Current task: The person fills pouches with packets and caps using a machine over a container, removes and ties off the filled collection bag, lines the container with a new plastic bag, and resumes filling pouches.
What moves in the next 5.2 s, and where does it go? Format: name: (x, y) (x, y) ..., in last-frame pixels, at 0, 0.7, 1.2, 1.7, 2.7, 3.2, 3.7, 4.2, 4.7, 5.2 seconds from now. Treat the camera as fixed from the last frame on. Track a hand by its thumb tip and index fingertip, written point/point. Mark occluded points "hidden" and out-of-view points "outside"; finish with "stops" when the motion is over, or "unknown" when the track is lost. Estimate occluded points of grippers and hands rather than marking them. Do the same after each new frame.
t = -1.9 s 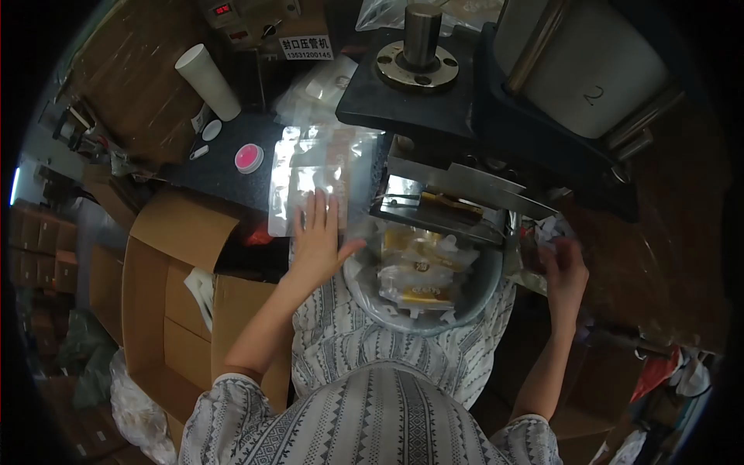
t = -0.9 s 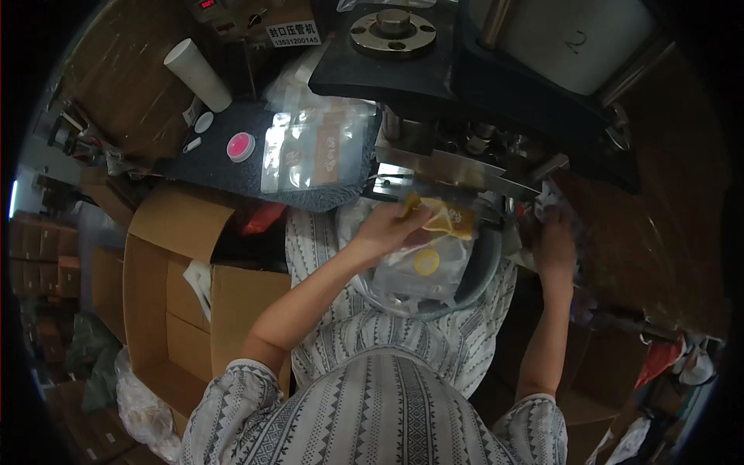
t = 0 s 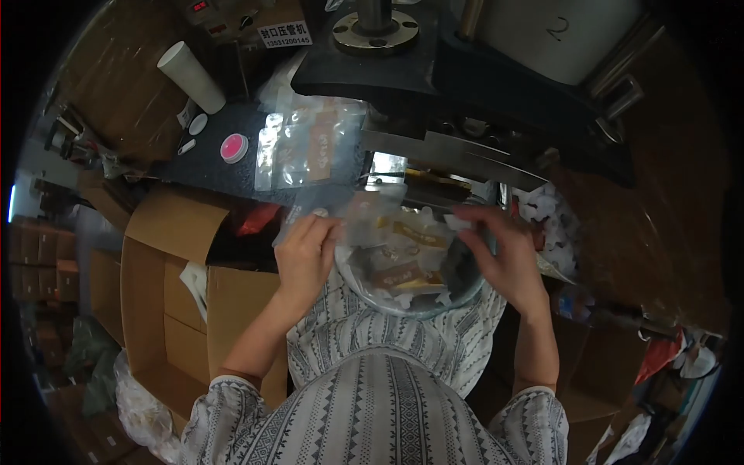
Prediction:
clear printed pouch: (349, 226) (421, 249) (421, 241) (421, 241) hidden hidden hidden hidden hidden hidden
clear printed pouch: (307, 151) (307, 151) (320, 196) (375, 230) (426, 245) (431, 246) (431, 246) hidden hidden hidden
clear printed pouch: hidden hidden (309, 142) (309, 142) (309, 142) (304, 181) (380, 235) (427, 243) stops
clear printed pouch: hidden hidden hidden hidden hidden (312, 117) (312, 117) (312, 117) (314, 149) (345, 222)
left hand: (329, 230)/(333, 221) (415, 209)/(417, 223) (310, 219)/(310, 212) (355, 245)/(358, 239) (393, 190)/(390, 195) (315, 207)/(315, 196) (367, 272)/(368, 266) (417, 205)/(420, 220) (349, 200)/(329, 157) (333, 236)/(335, 229)
right hand: (470, 233)/(466, 217) (523, 218)/(528, 202) (502, 235)/(498, 211) (428, 241)/(430, 220) (526, 214)/(530, 199) (526, 211)/(528, 204) (433, 262)/(423, 245) (513, 222)/(520, 202) (531, 232)/(528, 217) (479, 235)/(486, 210)

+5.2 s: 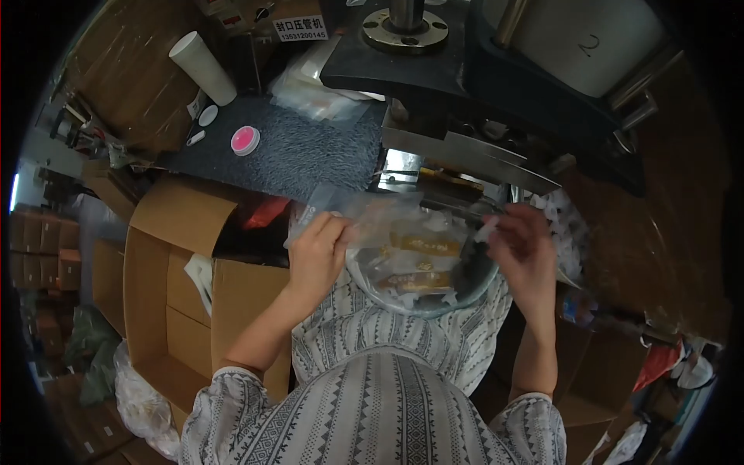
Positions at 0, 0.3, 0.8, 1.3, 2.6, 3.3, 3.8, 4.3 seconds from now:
clear printed pouch: (360, 219) (387, 235) (437, 247) (436, 238) (439, 302) (439, 302) hidden hidden
clear plastic bag of finished pouches: (416, 258) (416, 258) (416, 258) (416, 258) (418, 298) (410, 321) (417, 278) (414, 265)
small white spout cap: (487, 228) (417, 217) hidden hidden hidden hidden hidden hidden
left hand: (346, 233)/(349, 225) (373, 254)/(375, 248) (435, 208)/(434, 225) (423, 220)/(423, 234) (354, 265)/(360, 272) (237, 257)/(242, 258) (433, 292)/(436, 253) (420, 258)/(419, 238)
right hand: (493, 236)/(500, 212) (449, 251)/(443, 234) (490, 246)/(490, 227) (436, 287)/(435, 277) (488, 254)/(504, 244) (497, 278)/(500, 269) (417, 308)/(419, 307) (438, 256)/(439, 252)

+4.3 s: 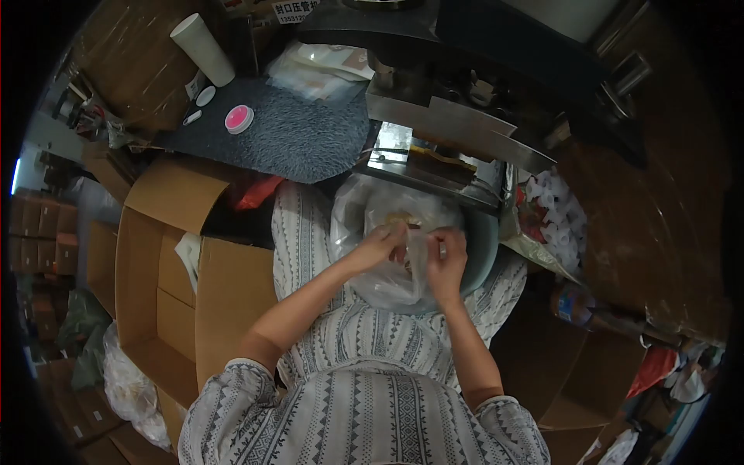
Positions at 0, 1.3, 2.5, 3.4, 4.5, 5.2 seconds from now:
clear plastic bag of finished pouches: (398, 241) (412, 244) (409, 249) (397, 310) (161, 455) hidden
left hand: (410, 242)/(410, 223) (428, 227)/(423, 229) (410, 239)/(412, 235) (392, 306)/(380, 305) (135, 458)/outside (343, 230)/(352, 231)
right hand: (428, 241)/(429, 236) (433, 221)/(430, 218) (422, 221)/(421, 226) (469, 234)/(453, 228) (397, 270)/(386, 272) (416, 319)/(422, 290)

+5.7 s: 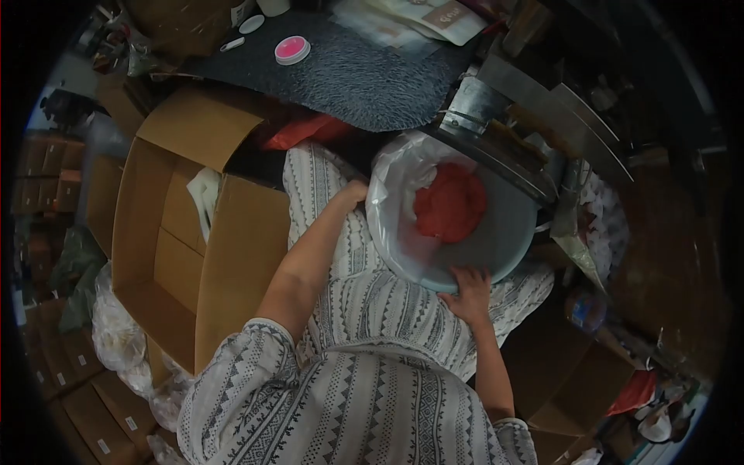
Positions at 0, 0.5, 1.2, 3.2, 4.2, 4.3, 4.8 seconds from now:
empty clear plastic liner bag: (401, 200) (401, 202) (394, 202) (446, 211) (444, 218) (447, 219) (454, 225)
left hand: (383, 194)/(376, 191) (380, 193)/(371, 191) (338, 193)/(342, 196) (374, 187)/(378, 189) (393, 154)/(387, 141) (394, 146)/(389, 138) (401, 152)/(403, 145)
right hand: (440, 295)/(453, 267) (440, 295)/(452, 267) (433, 263)/(431, 250) (547, 250)/(545, 239) (513, 184)/(523, 175) (512, 188)/(522, 179) (523, 187)/(533, 178)

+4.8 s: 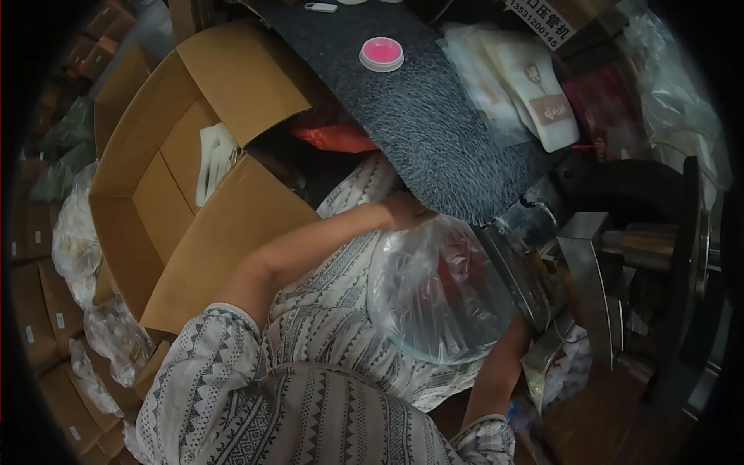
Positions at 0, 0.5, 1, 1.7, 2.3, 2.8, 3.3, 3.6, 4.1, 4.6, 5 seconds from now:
empty clear plastic liner bag: (439, 288) (436, 286) (447, 281) (453, 277) (470, 290) stops
stack of pouches with brown labels: (215, 157) (215, 157) (215, 157) (208, 175) (139, 183) (360, 314) (398, 319) (407, 289) (398, 325) (379, 336) (439, 302)
left hand: (432, 213)/(435, 204) (442, 194)/(446, 176) (374, 198)/(378, 188) (213, 171)/(213, 157) (128, 182)/(128, 176) (225, 273)/(313, 237) (398, 324)/(399, 280) (373, 326)/(362, 267) (360, 336)/(386, 362) (334, 389)/(359, 401) (299, 396)/(348, 281)
right hand: (517, 283)/(530, 279) (488, 276)/(499, 271) (425, 295)/(439, 267) (426, 304)/(432, 295) (372, 308)/(372, 291) (391, 362)/(395, 290) (449, 364)/(425, 330) (459, 358)/(436, 339) (464, 366)/(428, 329) (410, 324)/(371, 293) (446, 353)/(458, 312)

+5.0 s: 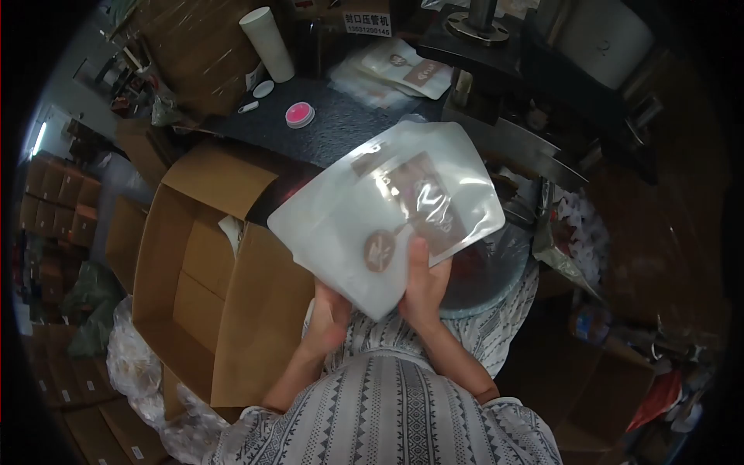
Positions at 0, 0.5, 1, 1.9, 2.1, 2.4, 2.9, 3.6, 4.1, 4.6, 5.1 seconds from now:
stack of pouches with brown labels: (389, 215) (394, 262) (413, 326) (419, 295) (413, 292) (407, 287) (399, 286) (346, 99) (381, 86) (382, 94) (378, 105)
left hand: (313, 311)/(333, 242) (316, 292)/(345, 244) (351, 296)/(384, 286) (395, 316)/(392, 271) (372, 300)/(388, 274) (360, 287)/(381, 271) (347, 287)/(379, 264) (307, 122)/(300, 83) (350, 84)/(344, 61) (353, 91)/(331, 71) (420, 240)/(432, 232)
right hand: (415, 244)/(415, 220) (405, 323)/(405, 292) (448, 332)/(442, 317) (478, 320)/(475, 331) (583, 329)/(580, 330) (613, 332)/(613, 335) (604, 334)/(608, 334) (368, 130)/(394, 106) (404, 104)/(429, 88) (406, 110)/(429, 86) (417, 266)/(420, 248)

